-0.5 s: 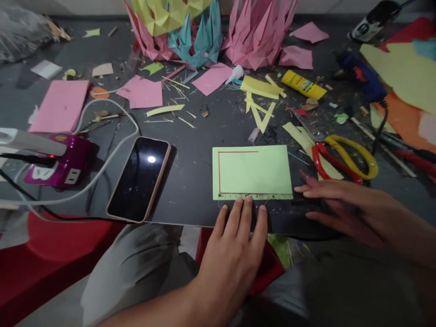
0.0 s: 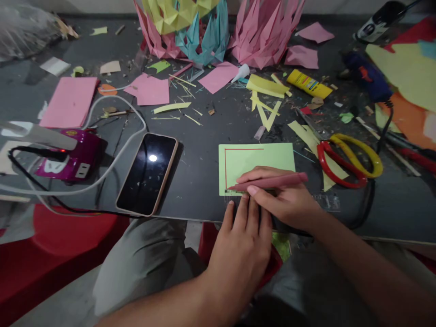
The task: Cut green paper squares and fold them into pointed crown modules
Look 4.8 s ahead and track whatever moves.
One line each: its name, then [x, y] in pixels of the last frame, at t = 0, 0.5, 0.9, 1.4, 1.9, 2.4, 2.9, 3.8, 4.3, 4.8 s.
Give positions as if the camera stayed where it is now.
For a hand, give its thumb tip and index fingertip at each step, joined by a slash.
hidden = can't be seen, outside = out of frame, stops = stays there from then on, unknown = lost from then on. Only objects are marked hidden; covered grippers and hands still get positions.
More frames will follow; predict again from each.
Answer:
green paper sheet with red outline: [256, 163] [256, 163] [256, 163] [256, 163] [256, 163] [256, 163] [256, 163] [259, 175] [255, 181] [254, 187]
clear plastic ruler: [281, 200] [281, 200] [281, 200] [281, 200] [281, 200] [281, 200] [277, 200] [272, 214] [304, 171] [276, 168]
red pen: [268, 183] [262, 180] [265, 182] [299, 173] [305, 170] [307, 170] [306, 200] [309, 213] [351, 183] [306, 175]
left hand: [265, 229]/[264, 205] [265, 229]/[262, 206] [265, 229]/[263, 206] [266, 229]/[266, 204] [266, 228]/[267, 203] [265, 228]/[266, 203] [252, 210]/[254, 198] [214, 188]/[223, 179] [236, 219]/[237, 209] [228, 203]/[224, 204]
right hand: [248, 185]/[235, 189] [243, 186]/[237, 188] [247, 187]/[240, 189] [276, 180]/[274, 185] [280, 178]/[278, 184] [282, 179]/[282, 184] [287, 216]/[283, 197] [299, 217]/[291, 214] [316, 191]/[318, 179] [288, 180]/[286, 170]

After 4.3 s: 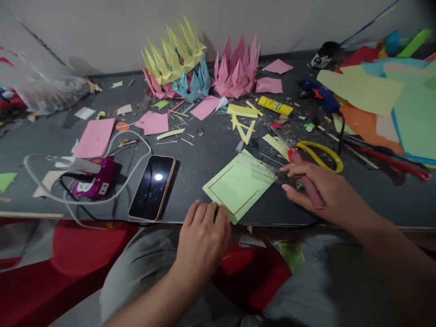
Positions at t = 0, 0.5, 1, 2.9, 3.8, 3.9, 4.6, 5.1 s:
clear plastic ruler: [272, 174] [254, 173] [257, 186] [262, 192] [266, 191] stops
red pen: [307, 180] [277, 177] [286, 193] hidden [251, 174] [252, 174] [286, 167] [300, 160]
left hand: [224, 218]/[226, 210] [215, 205]/[214, 206] [240, 213]/[243, 201] [254, 217]/[258, 199] [255, 216]/[258, 198] [255, 217]/[259, 198] [255, 217]/[258, 199] [258, 211]/[261, 197]
right hand: [284, 189]/[284, 179] [264, 182]/[262, 175] [272, 195]/[267, 191] unknown

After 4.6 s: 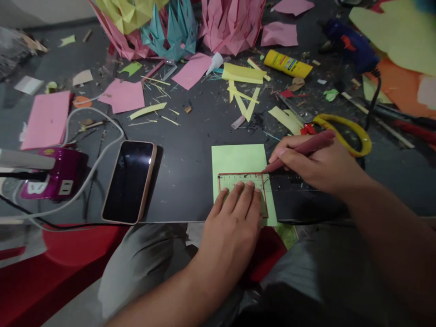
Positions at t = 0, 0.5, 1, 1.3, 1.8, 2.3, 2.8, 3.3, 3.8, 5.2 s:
green paper sheet with red outline: [242, 181] [242, 181] [242, 181] [242, 181] [242, 181] [242, 181] [242, 181] [242, 181] [243, 193] [229, 237]
clear plastic ruler: [272, 183] [272, 183] [272, 183] [272, 183] [272, 183] [272, 183] [272, 183] [260, 181] [278, 139] [270, 181]
red pen: [300, 152] [321, 143] [337, 120] [336, 122] [317, 135] [319, 140] [290, 140] [197, 95] [188, 113] [188, 113]
translucent pen cap: [238, 122] [238, 122] [238, 122] [245, 118] [266, 108] [270, 125] [253, 127] [173, 103] [168, 126] [168, 126]
left hand: [257, 213]/[260, 191] [262, 210]/[265, 192] [234, 119]/[233, 110] [238, 115]/[242, 107] [259, 98]/[257, 99] [274, 119]/[273, 118] [252, 125]/[256, 125] [174, 104]/[176, 101] [210, 150]/[204, 152] [254, 213]/[243, 179]
right hand: [276, 152]/[273, 169] [299, 139]/[295, 141] [339, 115]/[335, 112] [356, 117]/[339, 112] [333, 134]/[319, 125] [330, 137]/[314, 130] [300, 142]/[281, 133] [270, 179]/[272, 150] [301, 157]/[296, 151] [280, 217]/[278, 181]

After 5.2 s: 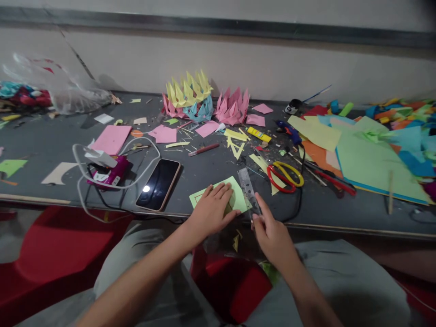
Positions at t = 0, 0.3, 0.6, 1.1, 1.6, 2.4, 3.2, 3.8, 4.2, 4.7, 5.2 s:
green paper sheet with red outline: [225, 195] [220, 201] [220, 201] [220, 201] [219, 200] [219, 208] [226, 196] stops
clear plastic ruler: [250, 193] [243, 192] [242, 203] [253, 225] [249, 208] [246, 198] [269, 218] [234, 214] [240, 203] [242, 198] [247, 172]
left hand: [239, 211]/[234, 191] [235, 210]/[233, 193] [235, 211]/[230, 191] [228, 206]/[228, 190] [228, 207]/[225, 190] [227, 211]/[225, 194] [227, 201]/[227, 185] [215, 184]/[214, 171] [230, 197]/[226, 179] [227, 195]/[226, 179] [227, 195]/[228, 179]
right hand: [255, 215]/[255, 194] [248, 216]/[247, 194] [253, 229]/[242, 205] [291, 273]/[260, 237] [253, 220]/[254, 199] [246, 208]/[249, 189] [278, 243]/[273, 220] [249, 203]/[235, 208] [245, 191]/[238, 198] [245, 195]/[239, 201] [252, 171]/[248, 177]

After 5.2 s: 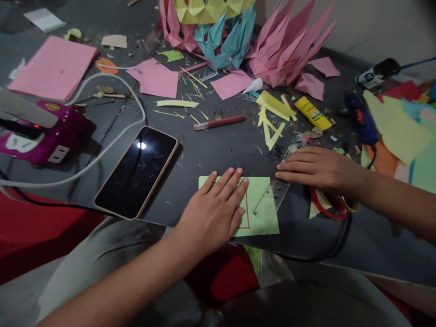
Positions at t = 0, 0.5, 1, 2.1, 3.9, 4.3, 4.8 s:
green paper sheet with red outline: [245, 206] [245, 206] [245, 206] [245, 206] [313, 185] [303, 191] [316, 207]
clear plastic ruler: [283, 177] [364, 152] [266, 200] [328, 273] hidden [339, 222] [339, 222]
left hand: [245, 208]/[248, 181] [245, 209]/[247, 180] [247, 215]/[241, 180] [244, 211]/[240, 179] [276, 210]/[299, 177] [266, 205]/[273, 179] [323, 238]/[314, 240]
right hand: [295, 179]/[277, 181] [383, 188]/[378, 142] [267, 212]/[271, 187] [333, 276]/[327, 233] [366, 288]/[344, 264] [381, 223]/[343, 218] [369, 248]/[361, 250]

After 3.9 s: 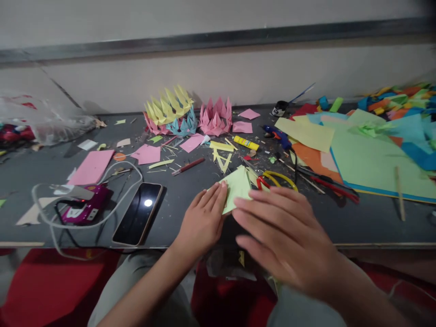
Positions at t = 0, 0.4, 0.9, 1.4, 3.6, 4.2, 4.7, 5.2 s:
green paper sheet with red outline: [236, 189] [241, 195] [245, 202] [220, 179] [205, 165] [207, 167] [209, 167] [212, 169]
red and yellow scissors: [270, 180] [270, 180] [270, 180] [271, 184] hidden [253, 208] [250, 209] [249, 208]
left hand: [221, 211]/[228, 187] [219, 210]/[223, 193] [238, 216]/[250, 223] [225, 203]/[228, 199] [212, 194]/[213, 194] [213, 195]/[213, 196] [214, 197]/[214, 201] [215, 203]/[217, 204]
right hand: [242, 229]/[229, 220] [265, 198]/[252, 202] [270, 215]/[257, 216] [266, 189]/[270, 182] unknown

